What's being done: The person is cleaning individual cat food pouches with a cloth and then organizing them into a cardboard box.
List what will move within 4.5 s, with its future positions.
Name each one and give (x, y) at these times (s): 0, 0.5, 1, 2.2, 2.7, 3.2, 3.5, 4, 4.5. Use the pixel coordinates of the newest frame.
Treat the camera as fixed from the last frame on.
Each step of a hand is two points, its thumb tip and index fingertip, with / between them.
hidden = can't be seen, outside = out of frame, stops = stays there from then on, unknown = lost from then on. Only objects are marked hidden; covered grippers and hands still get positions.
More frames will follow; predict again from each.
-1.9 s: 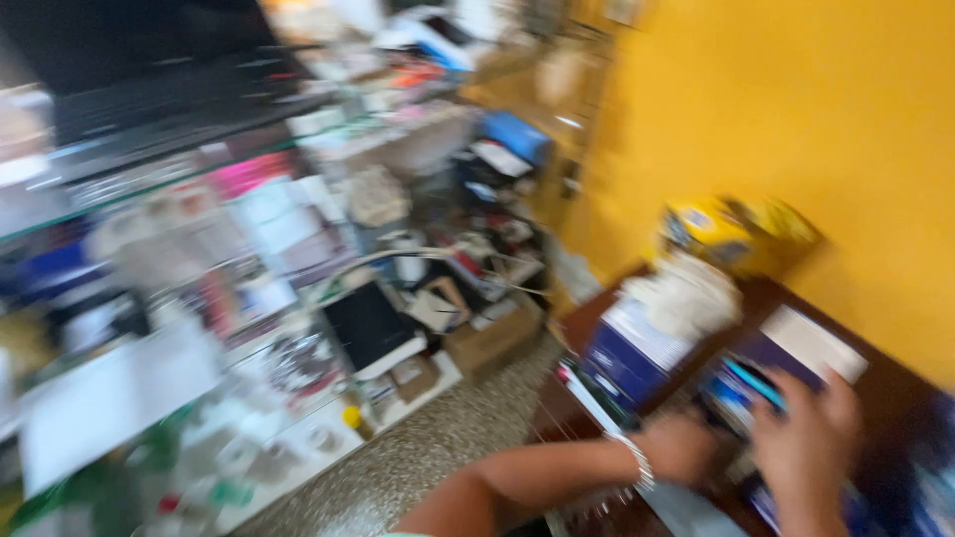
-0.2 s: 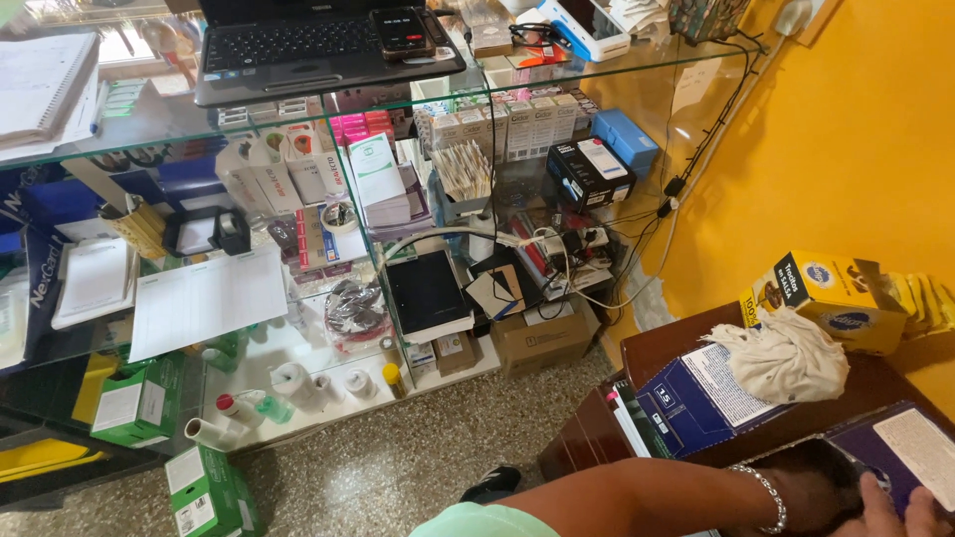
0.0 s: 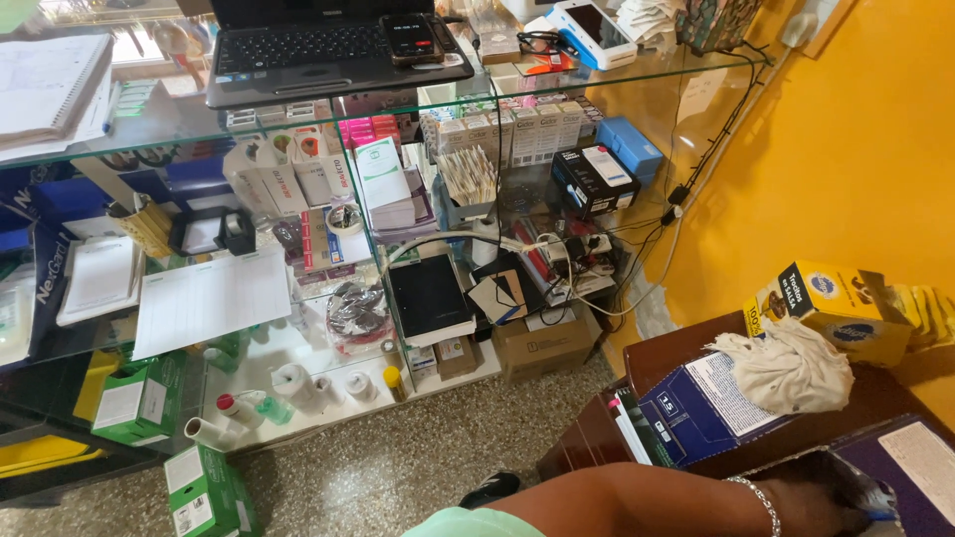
blue Felix cat food pouch: (874, 504) outside outside (813, 505) (835, 497) (833, 482) (837, 482) (844, 483) (852, 485)
left hand: (854, 531)/(862, 516) outside/(799, 522) outside (747, 528)/(763, 526) (783, 533)/(779, 527) (817, 505)/(802, 507) (826, 508)/(810, 509) (802, 512)/(792, 501) outside/(784, 526)
right hand: (825, 505)/(826, 512) outside outside (848, 524)/(853, 517) (848, 524)/(948, 512) outside/(936, 523) outside/(931, 524) outside/(937, 524) outside

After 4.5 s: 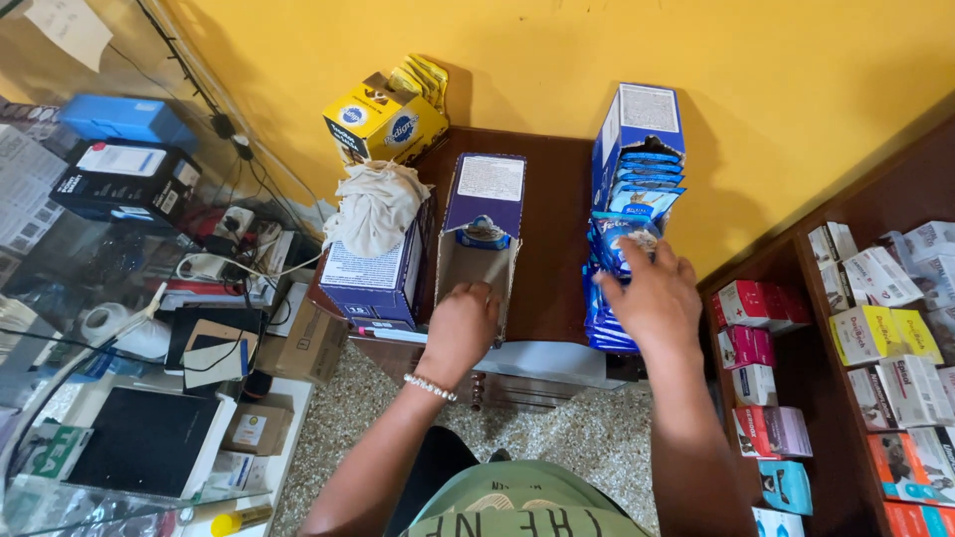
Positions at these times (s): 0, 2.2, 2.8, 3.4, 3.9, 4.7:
blue Felix cat food pouch: (628, 245) (478, 317) (463, 275) (475, 250) (486, 244) (484, 243)
left hand: (494, 303)/(486, 297) (447, 342)/(446, 330) (482, 331)/(486, 306) (493, 296)/(495, 289) (494, 275)/(491, 285) (524, 310)/(513, 309)

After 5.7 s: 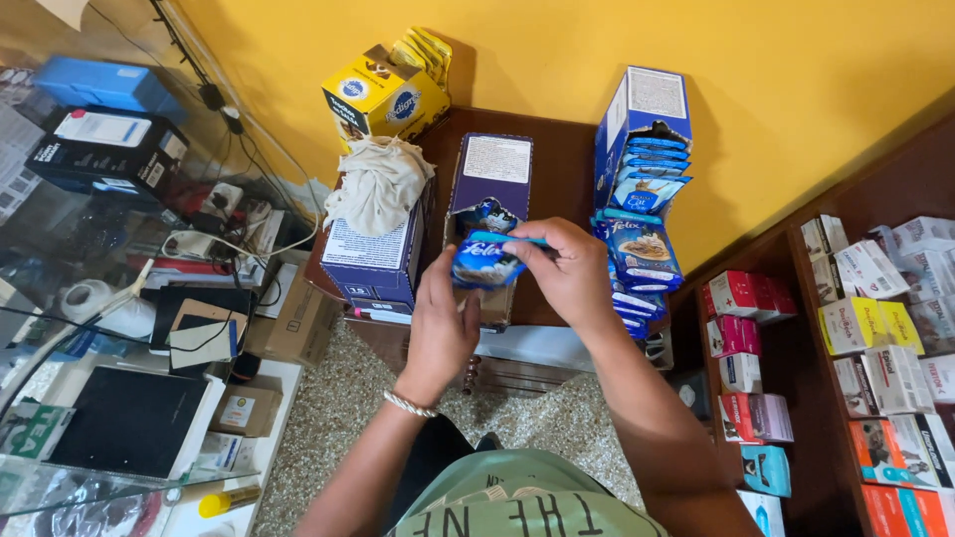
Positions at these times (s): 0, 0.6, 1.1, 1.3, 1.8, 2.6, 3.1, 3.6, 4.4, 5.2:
blue Felix cat food pouch: (488, 261) (480, 260) (489, 240) (487, 229) (491, 217) (488, 216) (485, 226) (487, 229) hidden hidden
blue Felix cat food pouch: (642, 246) (642, 246) (642, 246) (642, 246) (642, 246) (642, 246) (642, 246) (637, 245) (505, 260) (479, 237)
left hand: (477, 291)/(455, 247) (484, 311)/(495, 282) (498, 274)/(495, 283) (499, 257)/(496, 267) (501, 248)/(493, 244) (497, 261)/(496, 208) (496, 275)/(508, 258) (504, 290)/(488, 261) (485, 289)/(491, 256) (494, 291)/(491, 272)
right hand: (507, 245)/(510, 233) (496, 249)/(496, 240) (512, 259)/(537, 202) (513, 254)/(536, 202) (517, 229)/(521, 199) (522, 225)/(522, 198) (522, 227)/(524, 199) (618, 255)/(647, 228) (528, 266)/(556, 195) (496, 230)/(499, 215)

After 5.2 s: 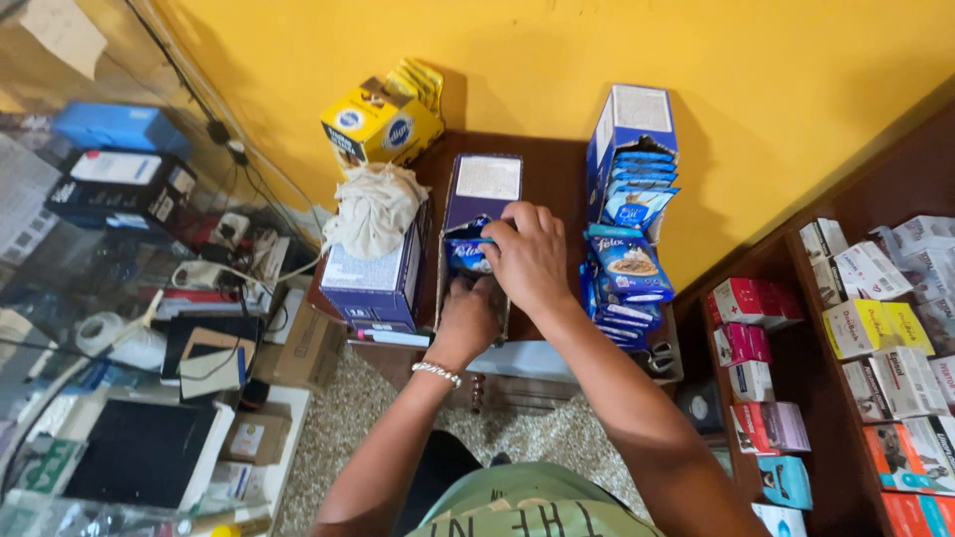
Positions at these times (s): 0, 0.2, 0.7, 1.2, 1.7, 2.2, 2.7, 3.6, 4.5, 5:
blue Felix cat food pouch: (472, 257) (480, 253) (486, 242) (490, 240) (483, 242) (489, 240) (489, 240) hidden hidden hidden
blue Felix cat food pouch: (628, 261) (628, 261) (628, 261) (628, 261) (628, 261) (637, 242) (538, 262) (472, 264) (486, 243) (484, 239)
left hand: (492, 309)/(488, 290) (502, 289)/(489, 289) (482, 289)/(479, 293) (485, 286)/(484, 292) (481, 284)/(479, 292) (511, 290)/(493, 296) (510, 315)/(509, 298) (486, 307)/(483, 306) (484, 288)/(482, 295) (484, 296)/(475, 306)
right hand: (488, 249)/(490, 235) (506, 251)/(507, 213) (511, 258)/(511, 221) (512, 254)/(509, 222) (563, 238)/(581, 214) (613, 257)/(666, 239) (538, 285)/(557, 251) (483, 248)/(490, 252) (512, 252)/(519, 239) (614, 267)/(658, 249)

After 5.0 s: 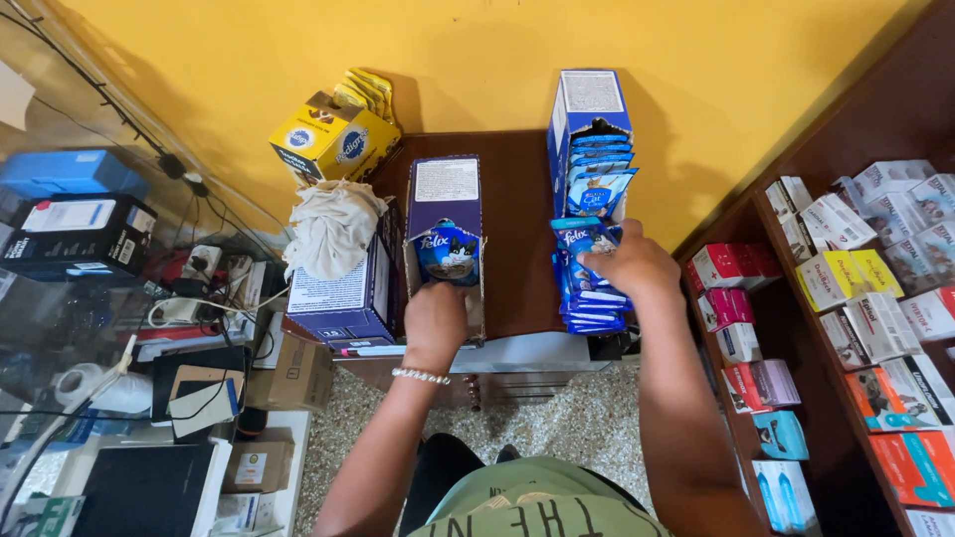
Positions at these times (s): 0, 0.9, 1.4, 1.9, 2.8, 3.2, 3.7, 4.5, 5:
blue Felix cat food pouch: (586, 249) (458, 299) (435, 273) (433, 265) (439, 260) (445, 259) stops
blue Felix cat food pouch: hidden (595, 270) (595, 270) (595, 270) (595, 270) (595, 270) (595, 269) (485, 298) (433, 276)
left hand: (459, 300)/(451, 311) (466, 318)/(459, 309) (460, 326)/(454, 319) (466, 295)/(460, 303) (456, 298)/(455, 306) (466, 302)/(451, 294) (579, 316)/(559, 291) (477, 312)/(475, 301) (451, 332)/(438, 307)
right hand: (580, 256)/(622, 232) (477, 293)/(481, 247) (468, 254)/(460, 245) (452, 260)/(453, 254) (452, 237)/(472, 231) (469, 245)/(478, 220) (595, 267)/(637, 246) (515, 295)/(517, 246) (461, 247)/(461, 239)

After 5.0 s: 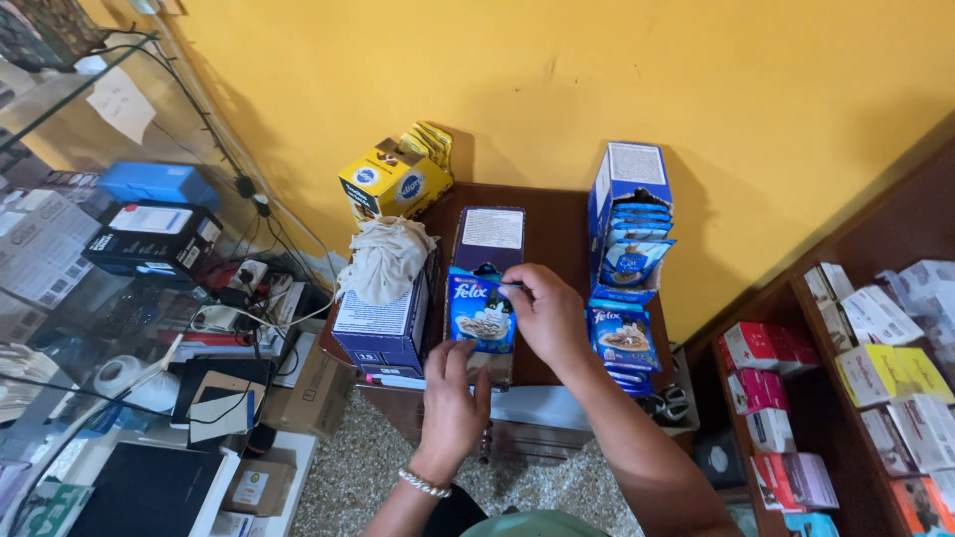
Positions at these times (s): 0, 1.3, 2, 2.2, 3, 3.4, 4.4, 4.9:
blue Felix cat food pouch: (622, 334) hidden (622, 329) (617, 332) (473, 320) (481, 328) (483, 304) (484, 298)
left hand: (485, 369)/(476, 343) (495, 350)/(480, 364) (578, 363)/(570, 355) (586, 360)/(566, 346) (484, 363)/(466, 356) (485, 356)/(474, 359) (485, 336)/(483, 348) (482, 325)/(484, 336)
right hand: (505, 289)/(506, 282) (562, 297)/(575, 282) (632, 324)/(646, 326) (628, 329)/(630, 322) (493, 321)/(501, 312) (503, 342)/(511, 318) (507, 353)/(517, 353) (503, 362)/(513, 369)

